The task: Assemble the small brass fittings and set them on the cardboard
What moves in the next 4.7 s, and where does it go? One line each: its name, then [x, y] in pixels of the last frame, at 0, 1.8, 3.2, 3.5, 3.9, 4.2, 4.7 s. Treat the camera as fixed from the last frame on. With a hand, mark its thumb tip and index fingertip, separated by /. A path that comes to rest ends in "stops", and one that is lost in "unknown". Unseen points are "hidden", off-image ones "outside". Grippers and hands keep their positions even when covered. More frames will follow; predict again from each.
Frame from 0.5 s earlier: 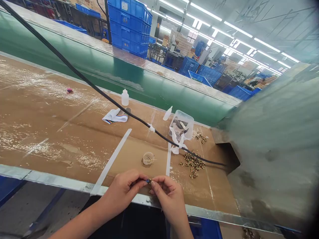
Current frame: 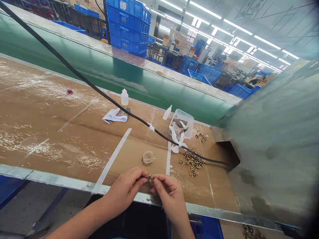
assembled blue and brass fitting: [150, 179] [133, 131] stops
small dark blue-gray part: hidden hidden hidden [190, 195] [141, 175] [141, 175] [141, 173]
left hand: [145, 178]/[147, 182] [131, 132]/[133, 134] [132, 163]/[135, 160] [134, 167]/[136, 162] [138, 179]/[143, 172] [140, 178]/[142, 175] [136, 173]/[140, 172]

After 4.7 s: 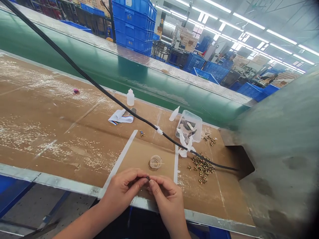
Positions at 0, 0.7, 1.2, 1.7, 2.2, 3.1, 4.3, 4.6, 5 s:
small dark blue-gray part: [149, 179] [148, 168] [148, 170] [148, 169] [148, 170] [148, 172] [150, 171] [150, 171] [150, 177]
small brass fitting: hidden hidden hidden hidden hidden hidden [191, 166] [190, 166] [187, 173]
thin wooden toothpick: [159, 163] [162, 164] [159, 163] [157, 169] [155, 171] [156, 171] [158, 164] stops
left hand: [144, 179]/[148, 179] [145, 170]/[148, 168] [144, 173]/[147, 171] [145, 173]/[148, 170] [145, 172]/[148, 171] [145, 174]/[149, 173] [147, 176]/[148, 171] [148, 176]/[149, 171] [149, 181]/[149, 177]
right hand: [151, 182]/[147, 179] [168, 167]/[168, 161] [165, 165]/[161, 166] [169, 170]/[167, 174] [165, 174]/[161, 178] [167, 172]/[165, 176] [194, 170]/[191, 168] [193, 170]/[190, 166] [191, 174]/[185, 172]

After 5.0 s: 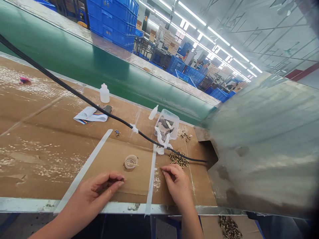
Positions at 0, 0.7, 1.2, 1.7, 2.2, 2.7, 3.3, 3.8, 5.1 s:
small dark blue-gray part: [123, 180] [124, 181] [124, 183] [125, 184] [126, 185] [126, 188] [127, 192] stops
small brass fitting: [162, 171] [156, 171] [138, 182] [127, 185] [128, 186] [128, 188] stops
left hand: [121, 184]/[122, 180] [121, 186]/[123, 182] [120, 187]/[124, 185] [120, 188]/[126, 187] [120, 188]/[127, 186] [119, 189]/[126, 190] [118, 195]/[127, 193] [121, 192]/[126, 194] [121, 190]/[127, 193]
right hand: [167, 171]/[161, 170] [159, 172]/[154, 169] [139, 184]/[139, 184] [128, 187]/[128, 189] [130, 187]/[128, 190] [132, 190]/[130, 196] [132, 192]/[131, 199] [132, 192]/[131, 198] [134, 193]/[129, 197]

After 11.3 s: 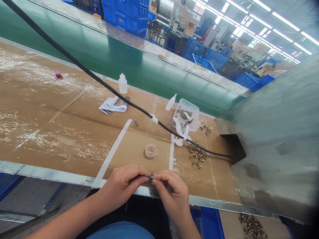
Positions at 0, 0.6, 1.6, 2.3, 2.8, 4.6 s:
small dark blue-gray part: [150, 177] [150, 176] [150, 176] [151, 176] [152, 176] [137, 121]
small brass fitting: [152, 178] [153, 177] [153, 177] [153, 177] [154, 177] [139, 122]
left hand: [145, 178]/[151, 179] [145, 175]/[150, 177] [145, 176]/[152, 177] [145, 177]/[151, 177] [146, 177]/[152, 177] [137, 122]/[134, 120]

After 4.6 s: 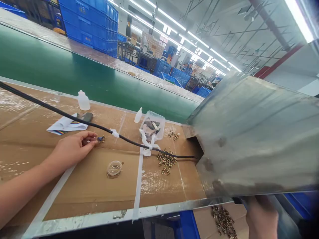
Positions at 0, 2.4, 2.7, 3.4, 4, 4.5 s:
small blue part: hidden hidden [171, 201] [104, 194] [101, 194] [100, 188]
left hand: [97, 141]/[95, 139] [96, 182]/[98, 175] [93, 188]/[96, 179] [97, 199]/[106, 190] [97, 197]/[102, 193] [97, 192]/[101, 190]

